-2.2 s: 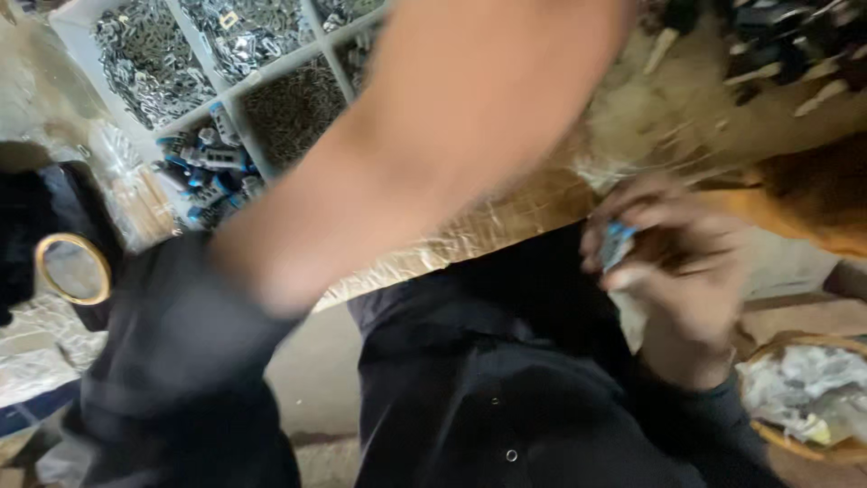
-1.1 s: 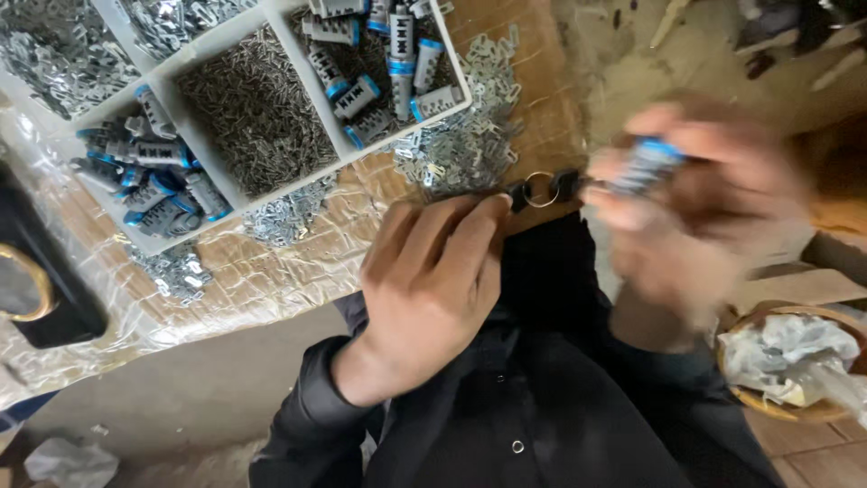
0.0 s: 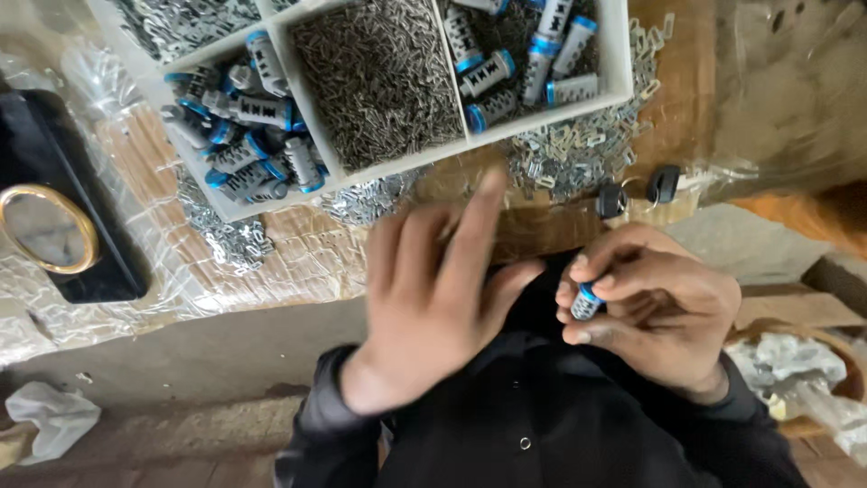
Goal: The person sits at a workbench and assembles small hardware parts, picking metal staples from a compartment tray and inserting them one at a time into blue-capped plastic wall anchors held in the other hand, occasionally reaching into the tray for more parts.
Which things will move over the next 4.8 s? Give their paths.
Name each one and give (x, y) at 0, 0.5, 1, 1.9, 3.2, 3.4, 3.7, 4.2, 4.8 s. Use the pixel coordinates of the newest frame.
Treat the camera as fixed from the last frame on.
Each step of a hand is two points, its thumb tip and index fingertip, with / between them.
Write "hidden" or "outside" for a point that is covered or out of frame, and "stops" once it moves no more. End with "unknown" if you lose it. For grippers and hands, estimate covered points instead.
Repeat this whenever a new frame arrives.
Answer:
blue-capped grey lock cylinder: (585, 302) (584, 335) (566, 316) (594, 310) (547, 305) (554, 298) (516, 327) (503, 357) (528, 316)
left hand: (530, 261)/(492, 182) (507, 257)/(497, 203) (498, 256)/(485, 240) (482, 262)/(489, 232) (492, 340)/(486, 343) (547, 307)/(555, 304) (494, 329)/(497, 324) (496, 350)/(479, 330) (471, 334)/(471, 331)
right hand: (573, 331)/(601, 291) (571, 351)/(594, 321) (559, 339)/(571, 303) (587, 339)/(608, 304) (552, 330)/(555, 284) (558, 325)/(561, 284) (530, 346)/(523, 307) (514, 373)/(506, 335) (541, 337)/(538, 292)

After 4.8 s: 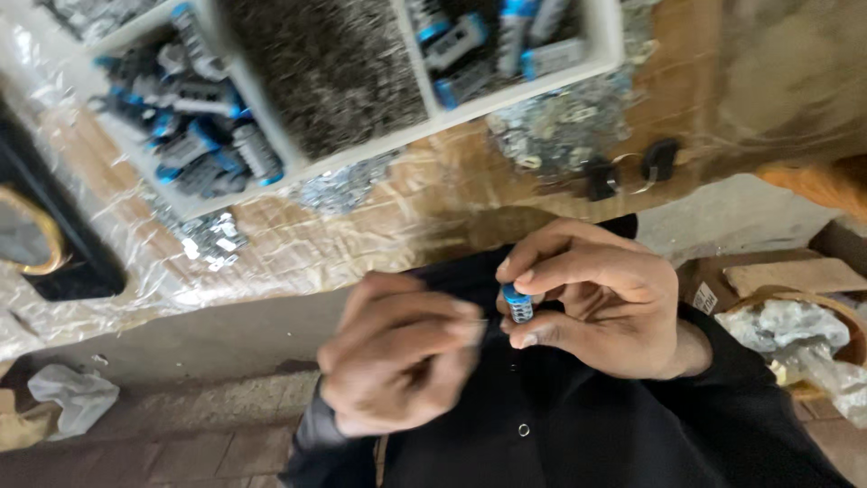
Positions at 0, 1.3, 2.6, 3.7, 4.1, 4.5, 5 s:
blue-capped grey lock cylinder: (519, 304) (476, 321) (569, 312) (489, 298) (500, 305) (526, 310) (542, 300)
left hand: (461, 322)/(460, 321) (346, 280)/(263, 253) (367, 261)/(358, 246) (470, 306)/(468, 312) (487, 314)/(483, 312) (494, 305)/(496, 284) (420, 280)/(423, 284)
right hand: (533, 325)/(529, 279) (484, 347)/(475, 304) (569, 342)/(574, 292) (500, 324)/(492, 277) (509, 331)/(502, 283) (531, 339)/(525, 291) (547, 327)/(546, 278)

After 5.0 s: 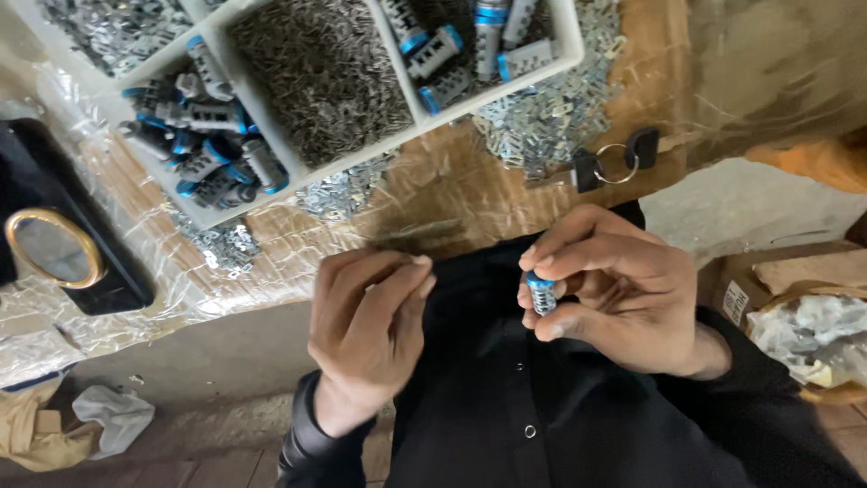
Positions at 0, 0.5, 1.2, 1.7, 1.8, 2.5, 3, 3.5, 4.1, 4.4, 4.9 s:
blue-capped grey lock cylinder: (542, 293) (494, 296) (532, 292) (539, 298) (530, 297) (496, 289) (481, 316) (510, 292) (615, 251) (685, 210) (469, 306)
pair of black-headed keys on a ring: (614, 161) (614, 161) (614, 161) (614, 161) (614, 161) (614, 161) (614, 161) (614, 161) (614, 161) (478, 310) (396, 364)
left hand: (424, 279)/(425, 281) (480, 319)/(466, 312) (451, 230)/(402, 175) (430, 265)/(423, 228) (430, 283)/(417, 239) (469, 315)/(454, 321) (487, 342)/(450, 307) (425, 303)/(432, 304) (578, 259)/(575, 213) (486, 287)/(453, 231) (406, 335)/(381, 333)
right hand: (549, 319)/(544, 271) (507, 324)/(498, 277) (541, 325)/(534, 275) (547, 329)/(542, 283) (539, 323)/(534, 278) (510, 313)/(502, 267) (499, 344)/(479, 296) (522, 321)/(512, 267) (639, 271)/(627, 225) (679, 229)/(682, 195) (489, 300)/(469, 277)

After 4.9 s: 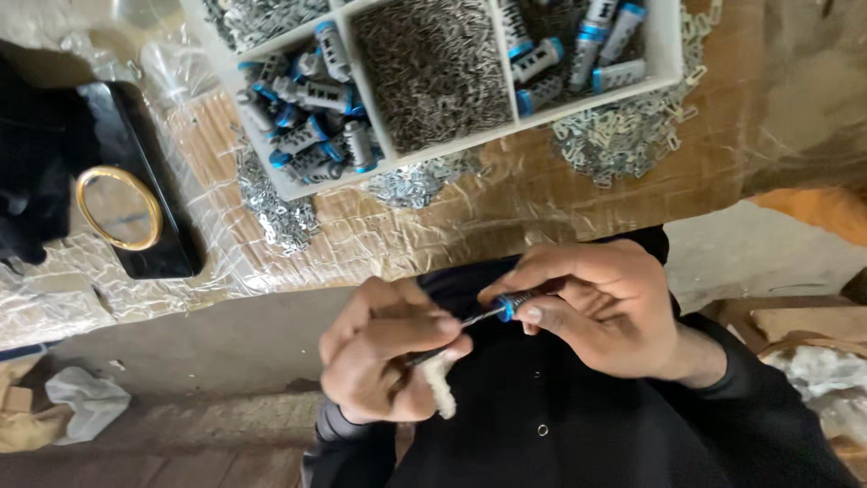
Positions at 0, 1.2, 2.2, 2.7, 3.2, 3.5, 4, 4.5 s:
blue-capped grey lock cylinder: hidden outside (503, 47) (518, 19) (516, 45) (516, 47) (504, 73) (501, 91)
left hand: (450, 328)/(430, 322) (455, 64)/(432, 64) (479, 76)/(457, 49) (471, 58)/(448, 38) (461, 56)/(442, 29) (465, 67)/(436, 43) (466, 98)/(416, 90) (467, 116)/(429, 119)
right hand: (535, 301)/(518, 277) outside (512, 77)/(515, 2) (522, 58)/outside (524, 75)/outside (524, 76)/outside (530, 99)/(526, 51) (527, 105)/(524, 77)

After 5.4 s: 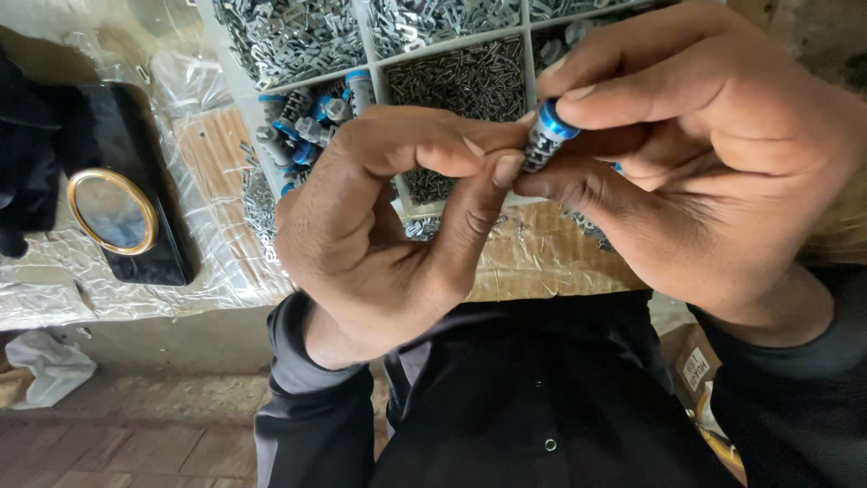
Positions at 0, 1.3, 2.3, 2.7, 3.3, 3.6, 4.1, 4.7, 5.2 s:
blue-capped grey lock cylinder: (546, 136) (556, 107) (545, 120) (558, 131) (515, 174) (533, 99) (535, 86) (526, 75) (616, 63)
left hand: (491, 173)/(459, 164) (496, 129)/(472, 113) (503, 134)/(466, 122) (502, 151)/(462, 147) (487, 190)/(465, 182) (482, 171)/(448, 160) (493, 160)/(465, 153) (498, 246)/(483, 250) (508, 251)/(496, 253)
right hand: (560, 162)/(589, 101) (558, 144)/(595, 67) (558, 149)/(581, 86) (557, 157)/(596, 90) (510, 191)/(534, 174) (533, 151)/(550, 77) (532, 134)/(560, 49) (532, 132)/(547, 54) (612, 103)/(655, 20)

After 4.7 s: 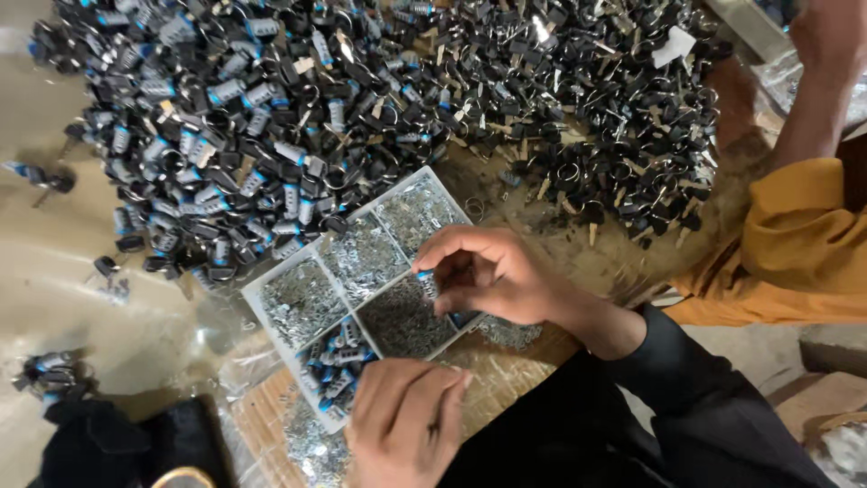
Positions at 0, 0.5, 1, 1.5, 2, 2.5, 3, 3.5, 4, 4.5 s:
blue-capped grey lock cylinder: (425, 281) (464, 259) (572, 284) (623, 389) (618, 378) (583, 383) (654, 325) (614, 326) (589, 420) (573, 425)
pair of black-headed keys on a ring: hidden hidden hidden hidden hidden hidden (569, 400) (555, 322) stops
left hand: (458, 369)/(447, 369) (463, 367)/(453, 366) (471, 422)/(462, 412) (604, 186)/(628, 155) (624, 75)/(628, 62) (600, 136)/(611, 107) (548, 418)/(546, 402) (484, 429)/(484, 409) (515, 379)/(486, 344) (497, 447)/(492, 432)
right hand: (444, 304)/(429, 269) (475, 274)/(466, 239) (582, 310)/(576, 266) (631, 415)/(629, 372) (626, 400)/(619, 360) (594, 401)/(586, 363) (655, 345)/(663, 301) (614, 351)/(614, 300) (600, 439)/(590, 402) (588, 446)/(574, 411)

